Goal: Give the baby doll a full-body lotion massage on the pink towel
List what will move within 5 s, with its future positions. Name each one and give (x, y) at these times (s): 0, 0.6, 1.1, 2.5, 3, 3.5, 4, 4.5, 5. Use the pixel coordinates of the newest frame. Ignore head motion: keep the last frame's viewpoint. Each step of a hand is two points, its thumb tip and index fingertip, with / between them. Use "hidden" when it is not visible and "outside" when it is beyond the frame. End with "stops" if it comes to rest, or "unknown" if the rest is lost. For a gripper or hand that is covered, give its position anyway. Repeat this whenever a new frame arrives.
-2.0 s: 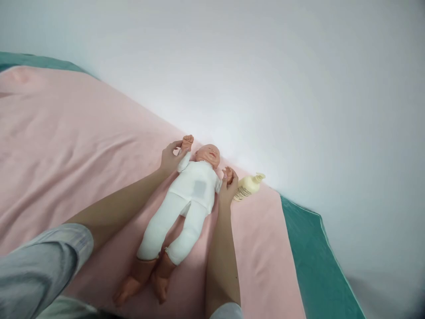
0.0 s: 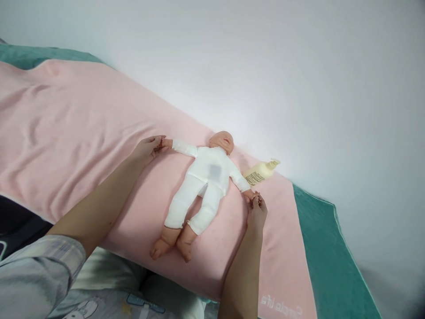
left hand: (161, 138)/(165, 137) (162, 138)/(165, 137) (166, 143)/(166, 137) (164, 139)/(167, 137) (167, 144)/(167, 137) (163, 138)/(167, 137) (167, 145)/(167, 137) (164, 138)/(167, 137) (166, 143)/(167, 136)

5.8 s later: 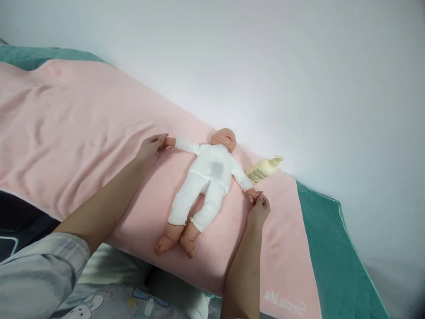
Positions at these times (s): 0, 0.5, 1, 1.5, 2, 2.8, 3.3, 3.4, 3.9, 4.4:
left hand: (165, 136)/(168, 135) (162, 138)/(156, 131) (163, 139)/(155, 129) (156, 144)/(143, 130) (151, 237)/(155, 217) (157, 226)/(166, 210) (197, 171)/(199, 161) (199, 169)/(201, 159) (172, 206)/(182, 192) (149, 238)/(162, 230)
right hand: (262, 190)/(258, 193) (262, 191)/(261, 192) (261, 191)/(262, 194) (263, 191)/(261, 193) (257, 190)/(260, 191) (264, 190)/(264, 186) (227, 186)/(225, 174) (225, 185)/(223, 173) (261, 186)/(262, 182) (263, 190)/(255, 192)

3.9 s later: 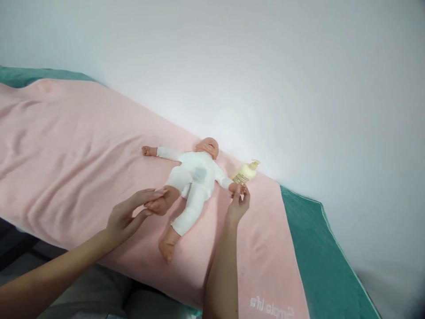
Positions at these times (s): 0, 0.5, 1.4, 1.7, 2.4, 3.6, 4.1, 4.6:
left hand: (150, 207)/(159, 192) (126, 244)/(139, 233) (162, 186)/(163, 174) (174, 176)/(175, 166) (141, 228)/(151, 215) (179, 171)/(181, 162) (161, 211)/(167, 203) (137, 248)/(150, 237)
right hand: (240, 187)/(242, 184) (244, 192)/(238, 195) (212, 187)/(213, 178) (208, 188)/(205, 179) (243, 191)/(239, 192) (206, 185)/(204, 179) (232, 187)/(240, 184) (244, 191)/(237, 196)

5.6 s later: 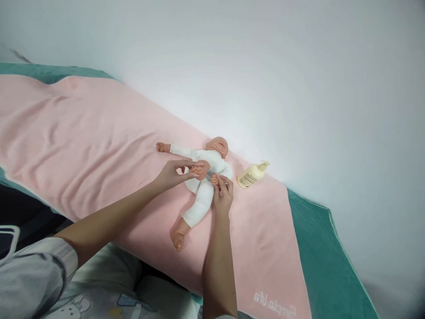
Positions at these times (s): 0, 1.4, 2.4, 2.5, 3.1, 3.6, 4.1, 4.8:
left hand: (198, 173)/(200, 165) (152, 231)/(163, 224) (193, 177)/(195, 169) (190, 184)/(193, 174) (155, 232)/(166, 224) (159, 222)/(169, 215) (187, 186)/(188, 176) (161, 225)/(170, 218)
right hand: (218, 184)/(217, 175) (251, 192)/(248, 194) (218, 184)/(217, 174) (223, 183)/(226, 174) (248, 193)/(245, 194) (245, 189)/(250, 189) (219, 184)/(217, 176) (249, 192)/(247, 194)

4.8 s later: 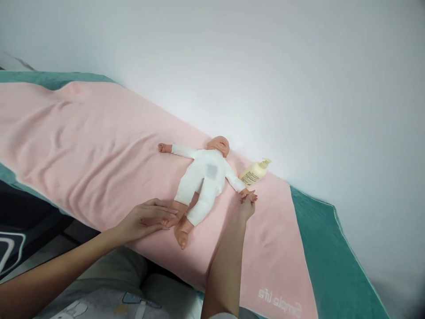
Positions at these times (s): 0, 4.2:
left hand: (165, 224)/(174, 217) (167, 138)/(168, 141)
right hand: (252, 190)/(249, 193) (180, 242)/(194, 232)

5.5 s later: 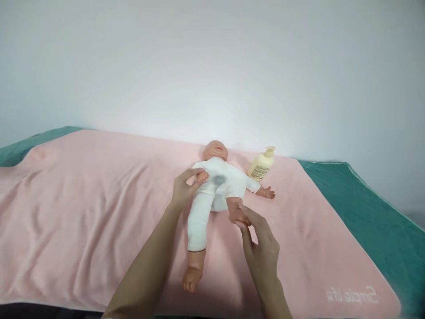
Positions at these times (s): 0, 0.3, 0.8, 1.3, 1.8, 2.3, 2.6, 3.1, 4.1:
left hand: (204, 179)/(203, 171) (172, 165)/(167, 161) (160, 167)/(161, 171) (205, 179)/(201, 171) (202, 178)/(199, 170) (162, 167)/(164, 169) (164, 168)/(163, 172) (196, 174)/(192, 167) (164, 168)/(164, 167)
right hand: (242, 222)/(240, 208) (239, 276)/(236, 260) (233, 281)/(234, 263) (231, 220)/(235, 203) (231, 223)/(237, 204) (227, 281)/(225, 265) (227, 283)/(227, 266) (235, 231)/(238, 214) (234, 282)/(235, 265)

